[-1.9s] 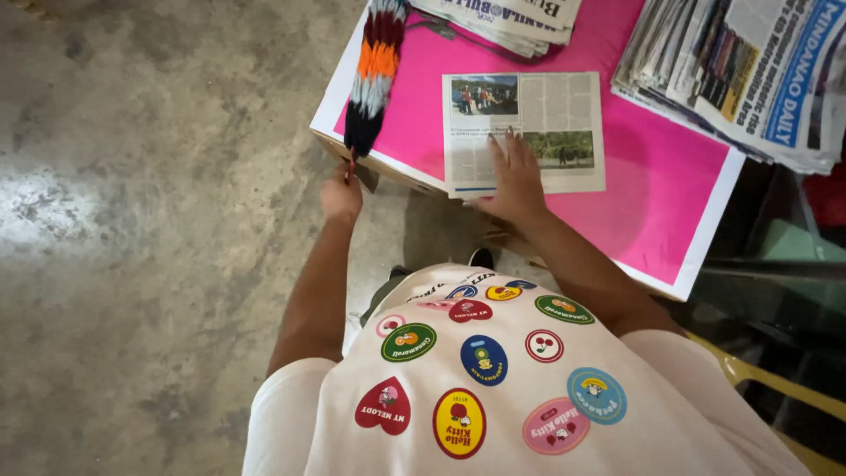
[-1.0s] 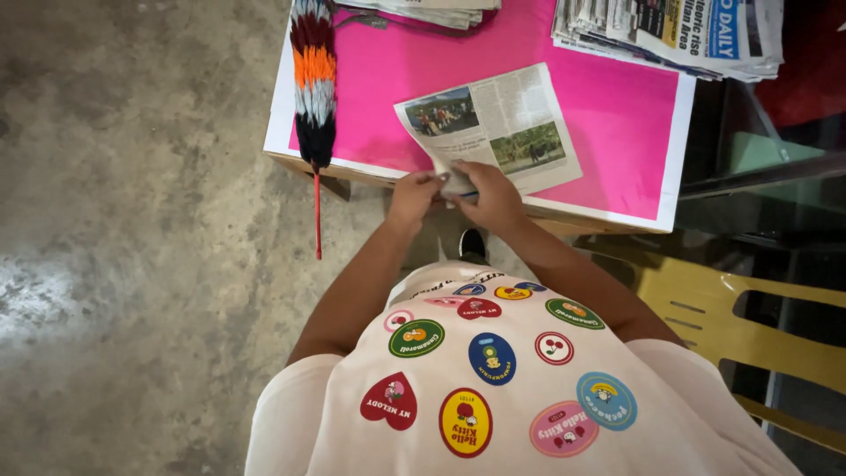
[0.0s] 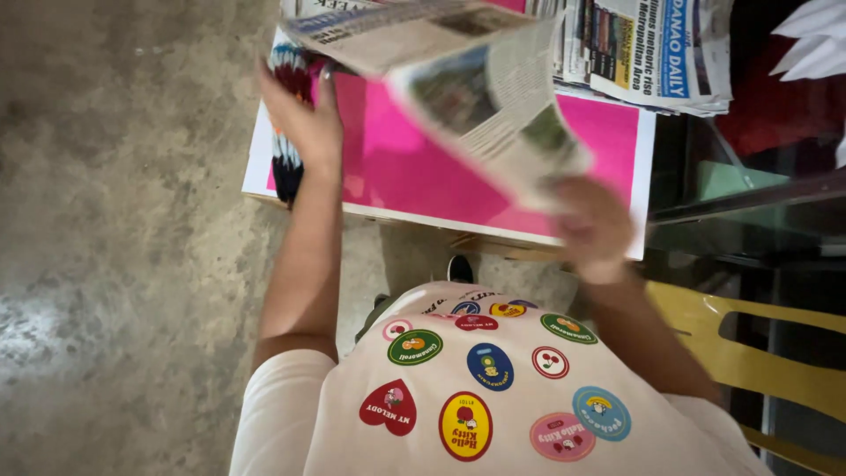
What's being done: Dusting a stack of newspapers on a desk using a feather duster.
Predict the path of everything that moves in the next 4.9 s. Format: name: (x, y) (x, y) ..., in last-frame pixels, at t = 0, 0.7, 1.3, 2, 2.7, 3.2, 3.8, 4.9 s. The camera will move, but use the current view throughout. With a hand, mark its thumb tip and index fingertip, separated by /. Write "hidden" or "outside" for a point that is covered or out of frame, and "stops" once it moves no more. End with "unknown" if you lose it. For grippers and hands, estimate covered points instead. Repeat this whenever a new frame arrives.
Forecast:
multicolored feather duster: (284, 126) (284, 126) (284, 126) (284, 126) (284, 126) (284, 126) (284, 126) (514, 199)
single Mindanao Daily newspaper: (463, 79) (455, 169) (478, 127) (491, 108) (493, 77) (487, 77) (500, 141) (519, 114)
left hand: (326, 77)/(261, 59) (401, 173)/(387, 168) (401, 168)/(399, 155) (408, 144)/(405, 132) (493, 131)/(497, 115) (307, 79)/(300, 76) (349, 157)/(297, 116) (432, 265)/(426, 255)
right hand: (558, 219)/(563, 191) (529, 174)/(535, 162) (558, 113)/(567, 106) (600, 100)/(608, 78) (520, 140)/(502, 124) (639, 91)/(665, 5) (655, 142)/(673, 86) (681, 115)/(719, 66)

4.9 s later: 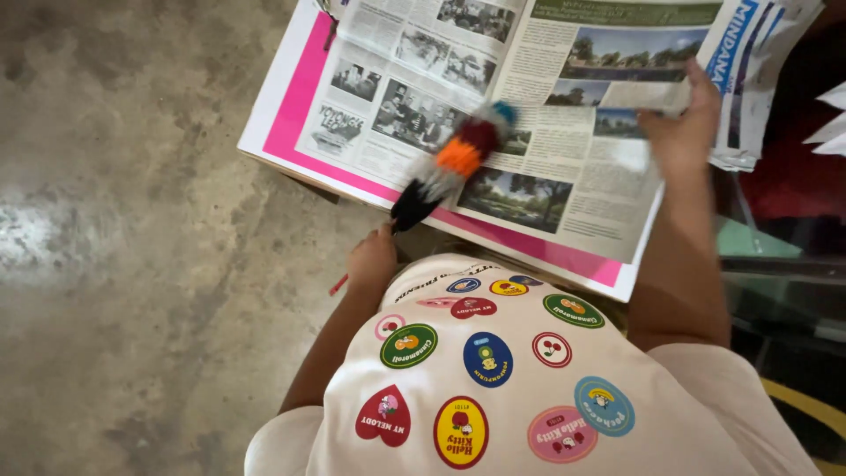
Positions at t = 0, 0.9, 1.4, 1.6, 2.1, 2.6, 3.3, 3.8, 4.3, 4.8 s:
multicolored feather duster: (451, 165) (421, 154) (323, 83) (383, 77) (343, 54) (285, 19) (219, 191) (205, 240) (277, 145) (433, 35)
single Mindanao Daily newspaper: (496, 99) (488, 76) (448, 86) (424, 90) (425, 98) (461, 46) (518, 15) stops
left hand: (389, 242)/(386, 231) (365, 241)/(358, 227) (304, 194)/(292, 179) (335, 160)/(333, 152) (303, 144)/(301, 140) (320, 163)/(314, 165) (305, 283)/(298, 283) (301, 317)/(301, 314) (353, 247)/(346, 235) (411, 211)/(401, 205)
right hand: (647, 113)/(687, 64) (460, 222)/(461, 189) (453, 219)/(454, 198) (445, 224)/(440, 203) (445, 226)/(438, 209) (440, 181)/(431, 168) (378, 175)/(362, 124) (368, 215)/(350, 170) (360, 241)/(350, 238) (409, 161)/(396, 161)

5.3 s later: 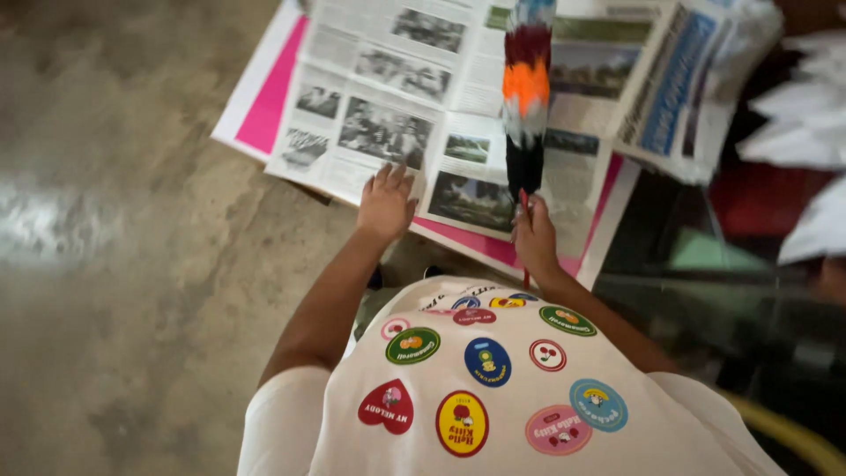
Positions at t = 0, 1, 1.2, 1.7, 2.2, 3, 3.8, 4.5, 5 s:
multicolored feather duster: (526, 99) (527, 186) (428, 176) (505, 150) (480, 89) (489, 43) outside outside outside
single Mindanao Daily newspaper: (452, 106) (375, 86) (379, 83) (375, 92) (380, 100) (396, 104) (418, 92) (424, 100) (433, 98)
left hand: (415, 204)/(411, 179) (401, 211)/(401, 171) (398, 216)/(402, 176) (393, 221)/(402, 182) (391, 225)/(403, 184) (471, 199)/(463, 181) (469, 237)/(464, 229) (444, 206)/(438, 199) (359, 183)/(354, 193)
right hand: (521, 209)/(524, 198) (512, 292)/(522, 278) (464, 292)/(465, 266) (501, 278)/(509, 254) (496, 206)/(499, 181) (507, 181)/(504, 158) (660, 125)/(678, 84) (584, 122)/(569, 128) (580, 101)/(585, 106)

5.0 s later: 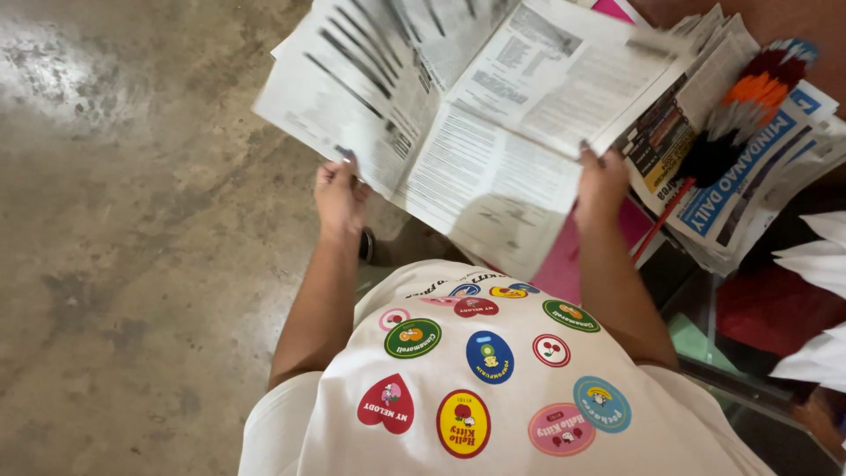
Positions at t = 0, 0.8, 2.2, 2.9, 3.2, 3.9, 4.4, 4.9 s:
multicolored feather duster: (747, 106) (747, 106) (742, 69) (386, 148) (294, 111) (237, 103) (262, 181) (337, 70)
single Mindanao Daily newspaper: (447, 99) (472, 94) (462, 99) (463, 104) (460, 109) (511, 99) (564, 38) (531, 72)
left hand: (351, 159)/(343, 166) (346, 157)/(343, 161) (458, 216)/(463, 193) (321, 240)/(320, 235) (267, 221)/(264, 220) (264, 228)/(266, 234) (292, 284)/(295, 291) (301, 187)/(298, 194)
right hand: (582, 151)/(585, 157) (692, 176)/(738, 165) (632, 167)/(633, 170) (411, 197)/(411, 170) (414, 200)/(415, 171) (414, 161)/(410, 140) (398, 170)/(392, 158) (430, 161)/(433, 126)

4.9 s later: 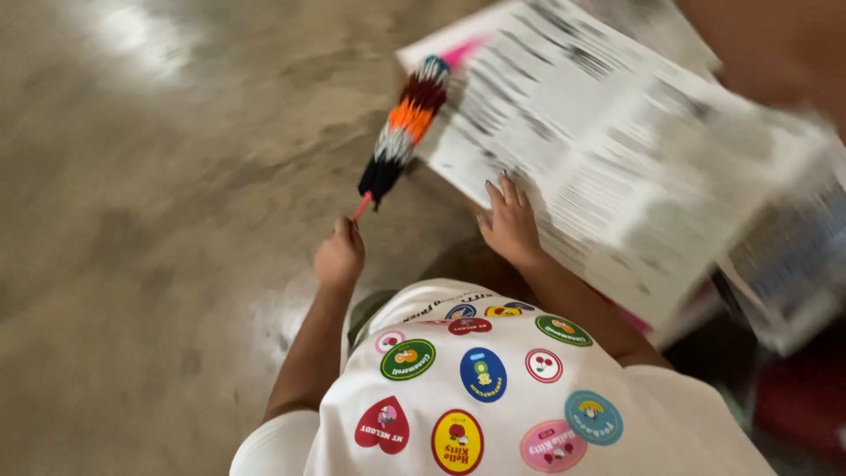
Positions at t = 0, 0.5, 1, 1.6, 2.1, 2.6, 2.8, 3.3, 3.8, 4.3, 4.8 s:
multicolored feather duster: (404, 130) (406, 100) (354, 68) (549, 245) (490, 214) (518, 209) (373, 159) (394, 85) (628, 173) (701, 229) (624, 162)
single Mindanao Daily newspaper: (595, 139) (479, 132) (486, 155) (467, 163) (432, 125) (407, 112) (414, 117) (411, 124) (406, 121) (396, 106) (364, 78)
left hand: (353, 229)/(349, 234) (329, 167)/(334, 163) (289, 155)/(299, 137) (421, 266)/(428, 251) (385, 240)/(421, 222) (376, 242)/(405, 209) (382, 243)/(400, 211) (376, 242)/(401, 209) (396, 260)/(426, 225) (381, 230)/(405, 213) (371, 192)/(388, 176)
right hand: (481, 217)/(488, 183) (429, 239)/(434, 213) (440, 250)/(449, 235) (460, 274)/(464, 268) (445, 324)/(454, 320) (484, 316)/(496, 310) (437, 287)/(441, 261) (459, 228)/(465, 205) (591, 266)/(609, 253) (661, 290)/(683, 257) (505, 209)/(517, 210)

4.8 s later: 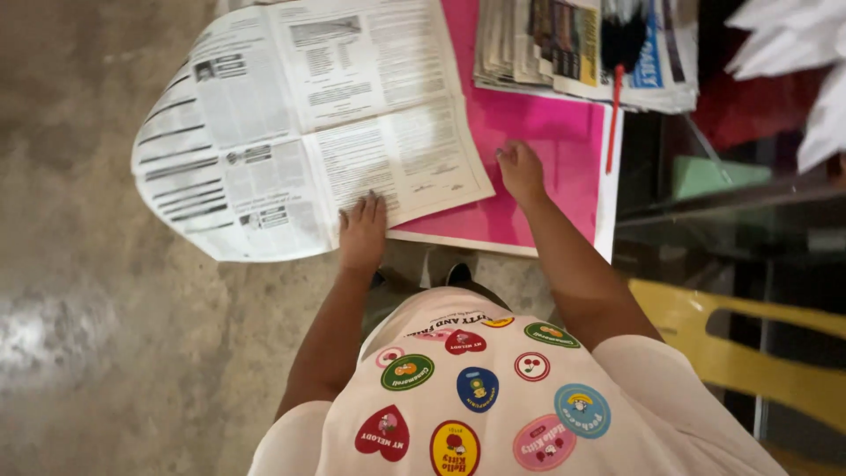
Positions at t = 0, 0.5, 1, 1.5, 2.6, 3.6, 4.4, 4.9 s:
single Mindanao Daily newspaper: (307, 132) (341, 142) (368, 143) (391, 147) (395, 150) (392, 154) (409, 150) (408, 145)
left hand: (378, 221)/(383, 198) (397, 238)/(405, 213) (430, 241)/(441, 213) (438, 262)/(448, 228) (437, 260)/(446, 228) (438, 267)/(431, 235) (304, 167)/(297, 167) (254, 213)/(251, 214)
right hand: (496, 156)/(505, 149) (504, 132)/(513, 118) (546, 115)/(560, 100) (556, 147)/(572, 127) (567, 157)/(573, 144) (554, 156)/(558, 140) (548, 161)/(556, 139) (569, 160)/(569, 142)

